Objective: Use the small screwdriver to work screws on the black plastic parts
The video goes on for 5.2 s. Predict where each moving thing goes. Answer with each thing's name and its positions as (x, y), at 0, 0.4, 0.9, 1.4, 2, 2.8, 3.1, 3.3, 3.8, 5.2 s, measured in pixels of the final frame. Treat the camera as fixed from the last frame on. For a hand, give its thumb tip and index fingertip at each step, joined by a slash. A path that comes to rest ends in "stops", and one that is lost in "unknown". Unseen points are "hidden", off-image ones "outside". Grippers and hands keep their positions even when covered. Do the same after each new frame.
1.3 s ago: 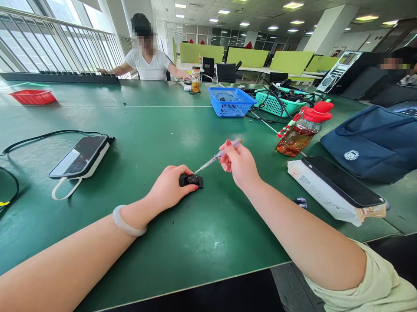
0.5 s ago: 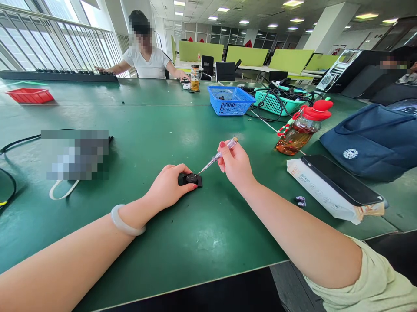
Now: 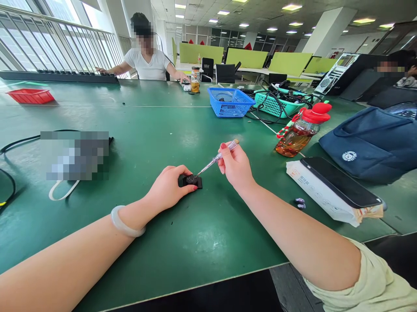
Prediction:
small clear-handled screwdriver: (218, 157) (216, 158) (215, 159) (215, 162) (215, 159) (216, 160) (214, 163) (214, 161) (216, 161) (213, 164)
right hand: (220, 140)/(221, 153) (217, 140)/(220, 154) (218, 141)/(220, 155) (218, 143)/(221, 157) (218, 141)/(220, 154) (216, 142)/(220, 157) (217, 145)/(218, 158) (218, 144)/(220, 157) (219, 145)/(222, 156) (217, 149)/(218, 160)

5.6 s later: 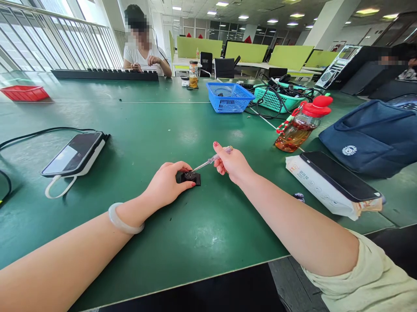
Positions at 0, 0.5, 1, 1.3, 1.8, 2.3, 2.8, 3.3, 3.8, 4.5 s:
right hand: (211, 140)/(217, 158) (221, 140)/(223, 149) (217, 139)/(222, 152) (212, 139)/(217, 153) (217, 142)/(216, 145) (218, 147)/(215, 138) (214, 144)/(216, 144) (218, 146)/(216, 140) (218, 148)/(216, 142) (219, 142)/(219, 143)

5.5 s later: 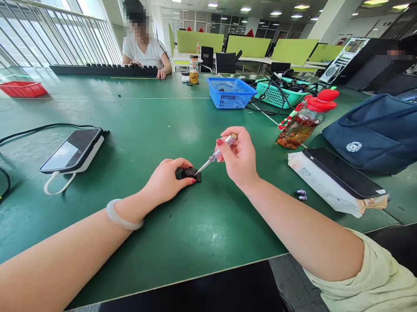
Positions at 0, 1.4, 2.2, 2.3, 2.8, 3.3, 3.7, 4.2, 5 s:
small clear-handled screwdriver: (216, 154) (185, 192) (184, 187) (184, 187) (207, 158) (225, 143) (210, 150) (205, 156) (211, 150)
small black insert with metal contacts: (190, 171) (190, 170) (189, 166) (189, 167) (194, 162) (200, 155) stops
left hand: (194, 179)/(192, 169) (192, 178)/(193, 170) (192, 178)/(191, 167) (192, 177)/(192, 167) (193, 178)/(192, 161) (191, 180)/(192, 159) (193, 180)/(195, 166) stops
right hand: (217, 139)/(222, 138) (178, 222)/(169, 232) (177, 218)/(175, 225) (178, 214)/(174, 223) (205, 161)/(199, 161) (226, 127)/(235, 132) (205, 147)/(212, 133) (206, 154)/(198, 136) (206, 147)/(210, 131)

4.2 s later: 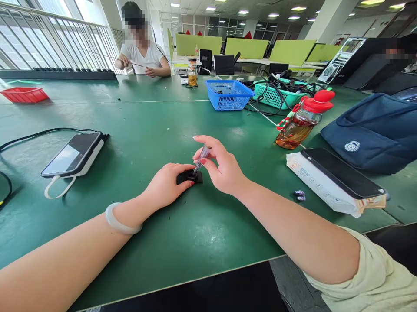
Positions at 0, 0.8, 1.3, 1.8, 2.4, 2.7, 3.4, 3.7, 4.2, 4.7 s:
small clear-handled screwdriver: (202, 159) (208, 152) (206, 153) (213, 154) (214, 152) (223, 140) (221, 148) (216, 145) (219, 152) (213, 157)
small black insert with metal contacts: (197, 158) (197, 158) (197, 158) (197, 158) (197, 158) (197, 158) (197, 158) (200, 161) (202, 174) (199, 181)
left hand: (191, 181)/(195, 168) (192, 180)/(194, 168) (192, 180)/(194, 167) (192, 179)/(195, 168) (190, 174)/(197, 163) (181, 168)/(191, 156) (193, 177)/(194, 165) (193, 180)/(195, 170) (190, 178)/(192, 169) (197, 184)/(199, 170)
right hand: (203, 157)/(195, 140) (203, 150)/(207, 134) (204, 152)/(203, 138) (210, 152)/(210, 135) (206, 152)/(210, 148) (217, 137)/(223, 138) (216, 138)/(223, 143) (213, 139)/(219, 142) (215, 139)/(222, 144) (205, 149)/(214, 153)

